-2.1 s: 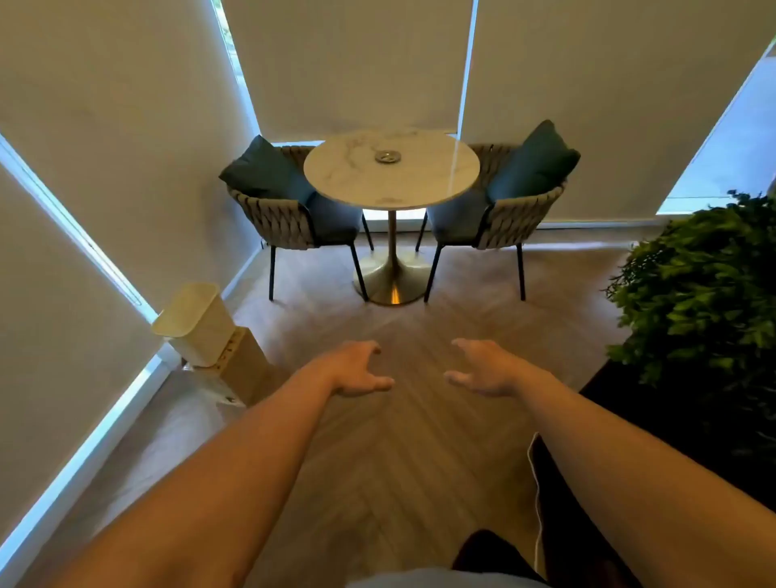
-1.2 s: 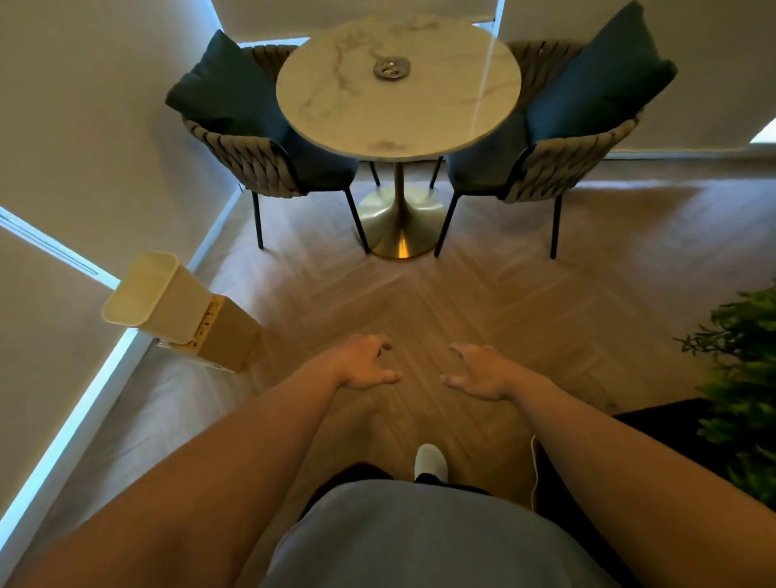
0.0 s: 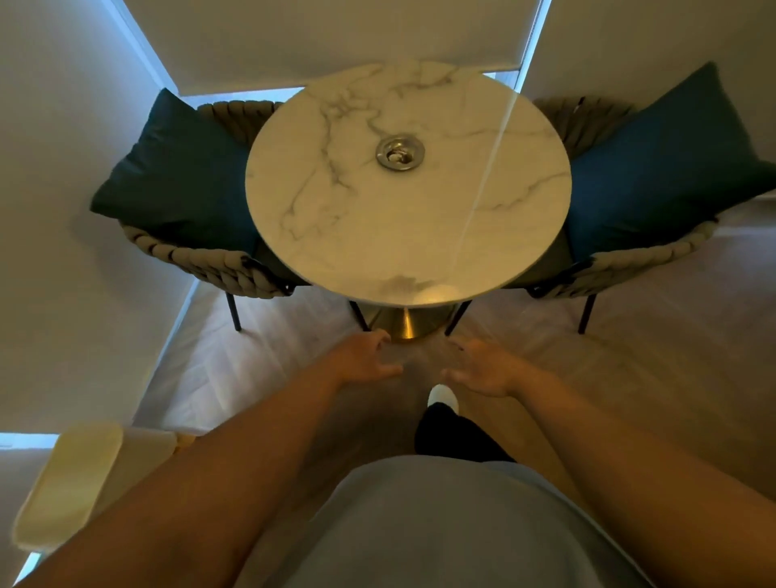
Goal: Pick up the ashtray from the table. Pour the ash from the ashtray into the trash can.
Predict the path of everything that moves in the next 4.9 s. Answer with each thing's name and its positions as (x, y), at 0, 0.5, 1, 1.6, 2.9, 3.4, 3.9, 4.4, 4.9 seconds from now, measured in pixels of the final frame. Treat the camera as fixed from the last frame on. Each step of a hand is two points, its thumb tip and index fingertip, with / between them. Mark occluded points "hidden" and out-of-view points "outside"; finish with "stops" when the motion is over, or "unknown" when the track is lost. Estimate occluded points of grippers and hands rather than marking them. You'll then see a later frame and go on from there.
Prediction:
round metal ashtray: (400, 153) (400, 153) (400, 153) (400, 153) (401, 134) (399, 92) (392, 86) (405, 115) (421, 199)
left hand: (401, 366)/(389, 338) (413, 225)/(391, 204) (384, 155)/(371, 138) (394, 146)/(386, 135) (396, 155)/(388, 121) (393, 113)/(383, 73) (380, 113)/(376, 66) (397, 148)/(385, 94) (434, 240)/(383, 173)
right hand: (440, 371)/(447, 335) (437, 238)/(441, 213) (416, 169)/(430, 155) (414, 159)/(427, 133) (404, 154)/(416, 120) (405, 112)/(417, 74) (390, 109)/(416, 70) (409, 147)/(433, 92) (445, 231)/(437, 153)

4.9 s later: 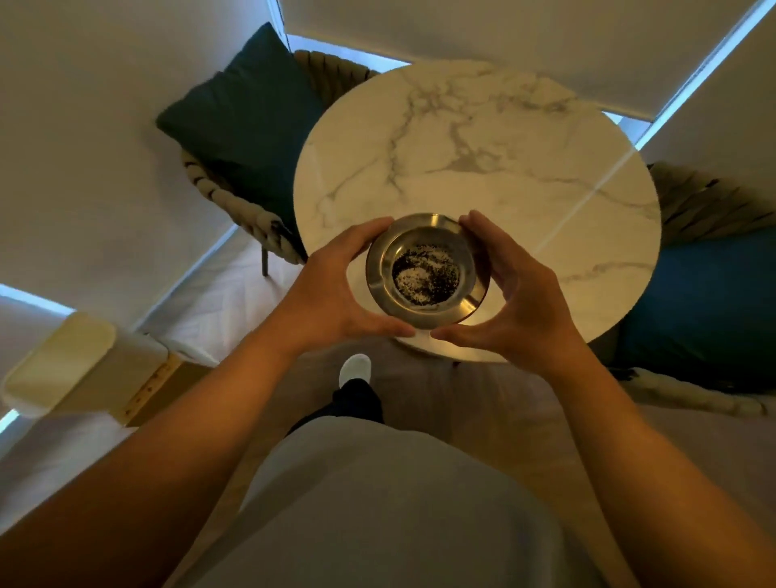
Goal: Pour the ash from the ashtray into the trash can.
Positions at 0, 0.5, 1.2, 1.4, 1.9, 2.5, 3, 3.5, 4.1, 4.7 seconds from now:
round metal ashtray: (427, 272) (255, 356) outside outside outside outside outside outside (59, 358) (58, 354)
left hand: (418, 330)/(399, 223) (266, 425)/(194, 304) outside outside outside outside outside outside (40, 391)/outside (52, 401)/outside
right hand: (432, 326)/(472, 221) (269, 418)/(282, 282) outside outside outside outside outside outside (71, 339)/(68, 339) (70, 337)/(66, 337)

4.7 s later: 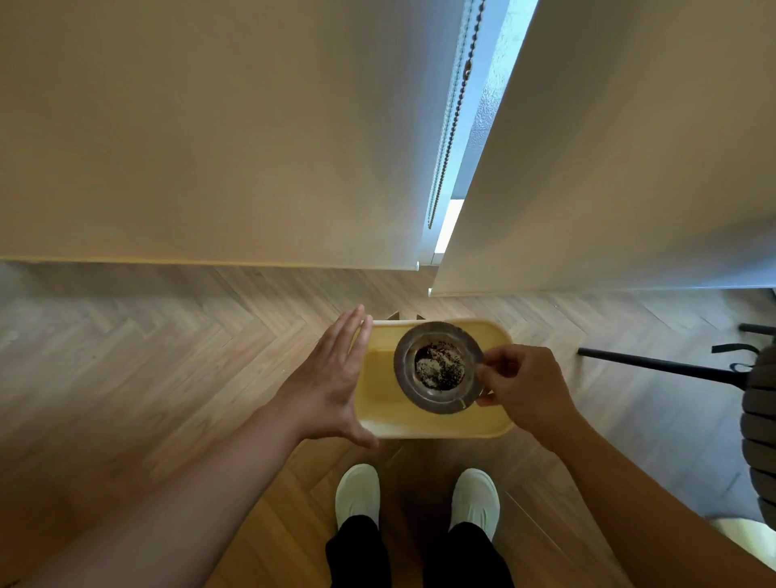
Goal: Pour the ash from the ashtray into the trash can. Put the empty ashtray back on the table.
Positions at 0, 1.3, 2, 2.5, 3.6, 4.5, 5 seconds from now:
round metal ashtray: (439, 367) (444, 376) (426, 385) (431, 394) hidden hidden hidden
left hand: (386, 444)/(369, 314) (389, 451)/(372, 317) (417, 440)/(401, 335) (428, 468)/(404, 338) unknown
right hand: (477, 369)/(474, 365) (477, 394)/(475, 384) (470, 385)/(462, 363) (432, 474)/(452, 342) unknown

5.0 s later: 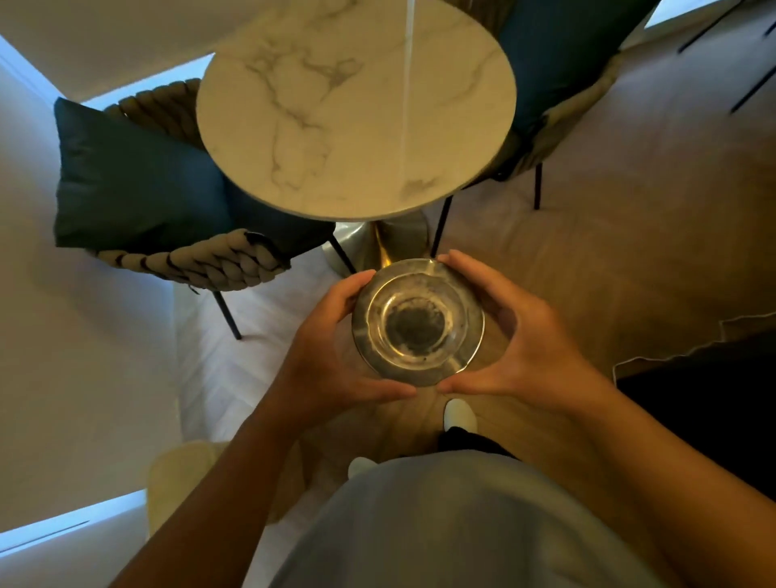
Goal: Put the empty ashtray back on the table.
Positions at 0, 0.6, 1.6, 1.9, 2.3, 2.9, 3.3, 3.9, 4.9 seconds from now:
round metal ashtray: (418, 321) (510, 226) outside outside outside (353, 79) (353, 80) (353, 82) (357, 88)
left hand: (417, 382)/(383, 270) (516, 284)/(458, 197) (381, 27)/outside outside (361, 24)/outside (358, 100)/(333, 73) (359, 101)/(331, 69) (356, 104)/(329, 76) (366, 107)/(337, 78)
right hand: (440, 386)/(453, 260) (547, 273)/(528, 167) (395, 20)/outside outside (372, 21)/outside (363, 96)/(357, 62) (367, 98)/(362, 61) (373, 99)/(361, 59) (375, 104)/(361, 65)

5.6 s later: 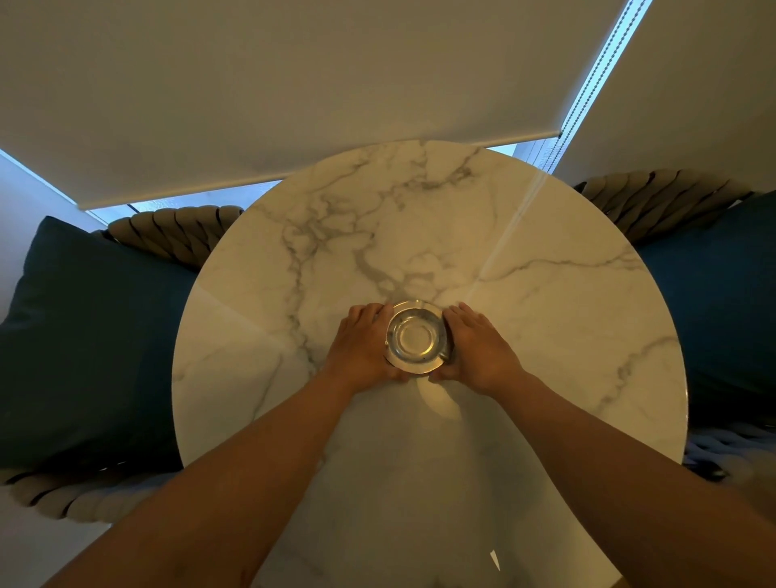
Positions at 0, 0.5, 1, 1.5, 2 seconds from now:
right hand: (429, 378)/(442, 314) (429, 377)/(446, 321) (440, 374)/(451, 310) (446, 367)/(452, 298) (445, 369)/(452, 300)

